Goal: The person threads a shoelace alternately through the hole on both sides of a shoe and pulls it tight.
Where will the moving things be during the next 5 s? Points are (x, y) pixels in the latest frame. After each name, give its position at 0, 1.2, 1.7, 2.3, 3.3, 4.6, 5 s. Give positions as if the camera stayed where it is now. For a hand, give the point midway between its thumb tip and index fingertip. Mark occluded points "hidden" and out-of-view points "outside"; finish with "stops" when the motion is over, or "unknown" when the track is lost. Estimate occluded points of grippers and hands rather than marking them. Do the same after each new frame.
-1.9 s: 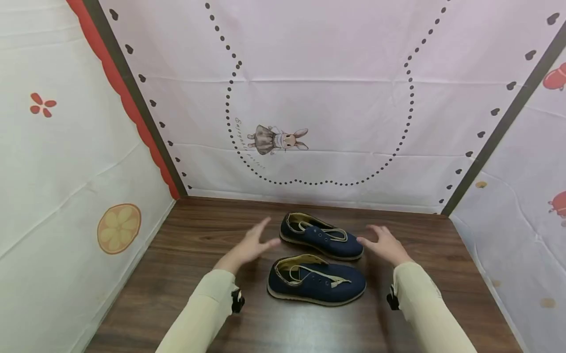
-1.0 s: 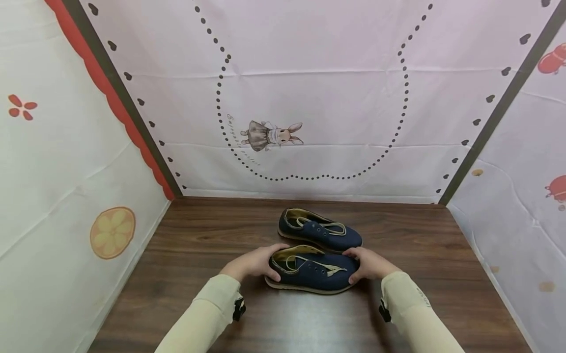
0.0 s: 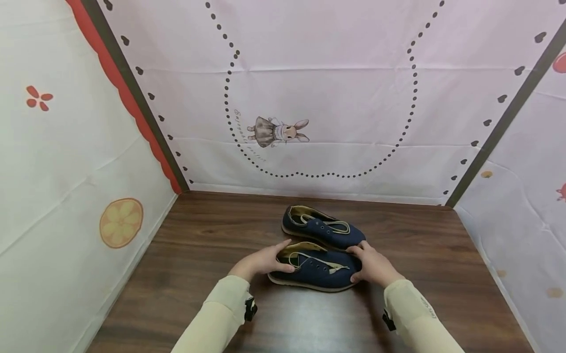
tan shoelace: (324, 263) (323, 251) (320, 250) (321, 254) (319, 258) (310, 300) (307, 299)
left hand: (282, 253) (299, 239) (311, 233) (309, 234) (316, 227) (290, 250) (299, 260)
right hand: (335, 265) (323, 246) (312, 226) (305, 230) (310, 219) (317, 274) (317, 270)

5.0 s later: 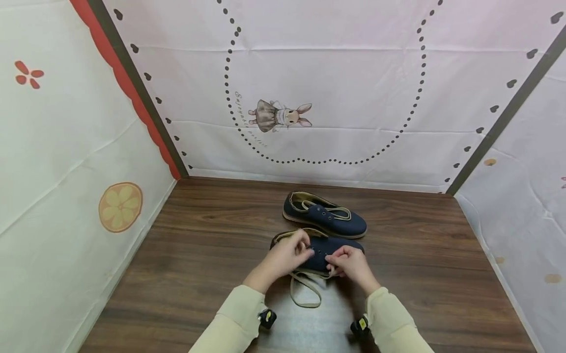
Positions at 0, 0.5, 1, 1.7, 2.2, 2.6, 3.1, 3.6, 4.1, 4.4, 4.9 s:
tan shoelace: (308, 285) (310, 293) (306, 287) (307, 288) (308, 287) (308, 287) (309, 285) (321, 282) (326, 269) stops
left hand: (300, 248) (303, 276) (308, 241) (314, 258) (315, 257) (313, 257) (313, 258) (311, 247) stops
right hand: (318, 257) (314, 256) (316, 254) (315, 260) (318, 255) (315, 254) (317, 233) (319, 202) (320, 187) (331, 182) (314, 225)

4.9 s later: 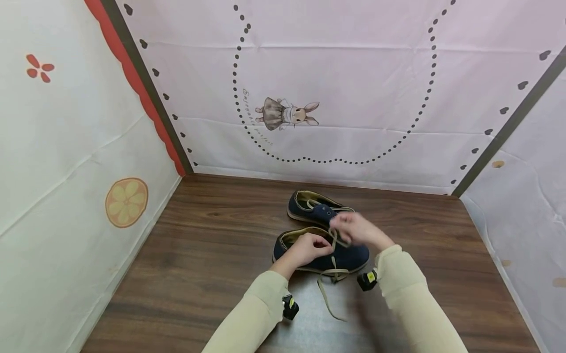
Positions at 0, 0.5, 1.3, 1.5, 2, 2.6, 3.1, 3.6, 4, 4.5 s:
tan shoelace: (334, 270) (331, 264) (332, 276) (332, 275) (332, 275) (332, 273) (331, 266) (330, 254) (330, 262) (329, 266)
left hand: (319, 248) (311, 233) (314, 238) (314, 239) (314, 240) (314, 241) (314, 241) (314, 241) (305, 228) (305, 250)
right hand: (320, 224) (303, 283) (318, 238) (317, 236) (315, 230) (319, 226) (331, 187) (333, 170) (333, 178) (305, 210)

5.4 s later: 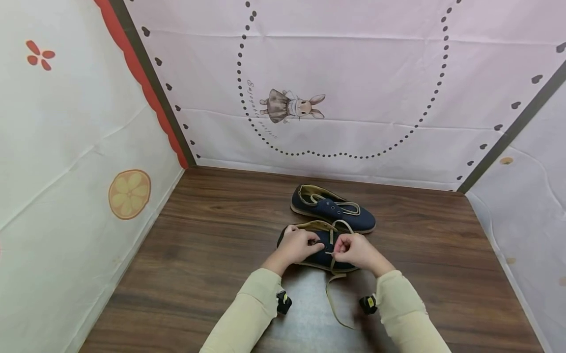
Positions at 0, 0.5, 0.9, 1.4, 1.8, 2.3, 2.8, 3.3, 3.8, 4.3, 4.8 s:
tan shoelace: (333, 268) (333, 268) (331, 268) (334, 263) (334, 261) (330, 256) (330, 256) (331, 259) stops
left hand: (310, 244) (310, 244) (311, 241) (308, 248) (304, 229) (279, 211) (263, 209) (266, 217) (259, 215) (259, 211) (266, 213)
right hand: (324, 253) (321, 253) (318, 249) (340, 239) (335, 244) (324, 252) (324, 253) (327, 254) (314, 281) (314, 295) (302, 300)

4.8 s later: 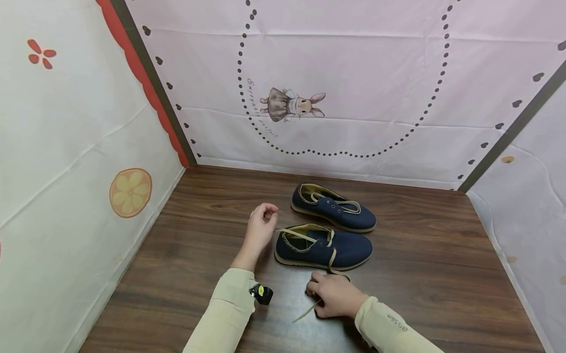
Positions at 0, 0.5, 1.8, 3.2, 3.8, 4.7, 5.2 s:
tan shoelace: (332, 260) (332, 261) (333, 250) (316, 228) (303, 221) (325, 234) (321, 235)
left hand: (266, 211) (269, 213) (310, 231) (249, 197) (222, 193) (299, 222) (303, 232)
right hand: (302, 299) (288, 298) (313, 224) (332, 238) (331, 238) (328, 240) (312, 243)

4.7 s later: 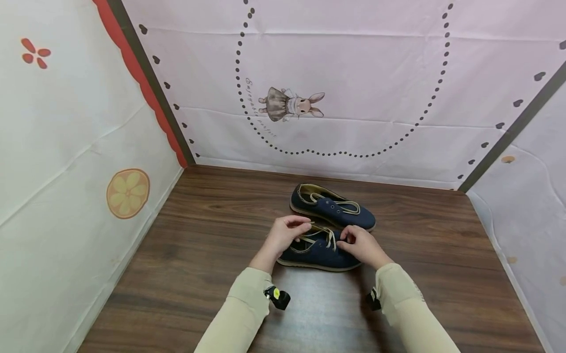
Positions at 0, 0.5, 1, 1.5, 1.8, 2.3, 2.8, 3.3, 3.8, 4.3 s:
tan shoelace: (324, 234) (320, 236) (321, 236) (324, 236) (324, 236) (316, 241) (313, 253) (313, 248) stops
left hand: (298, 222) (302, 232) (305, 237) (307, 240) (306, 239) (289, 245) (288, 245) (279, 230) (266, 229) (302, 211)
right hand: (328, 240) (311, 244) (312, 246) (314, 248) (310, 252) (299, 271) (271, 309) (282, 280) (309, 262) (303, 218)

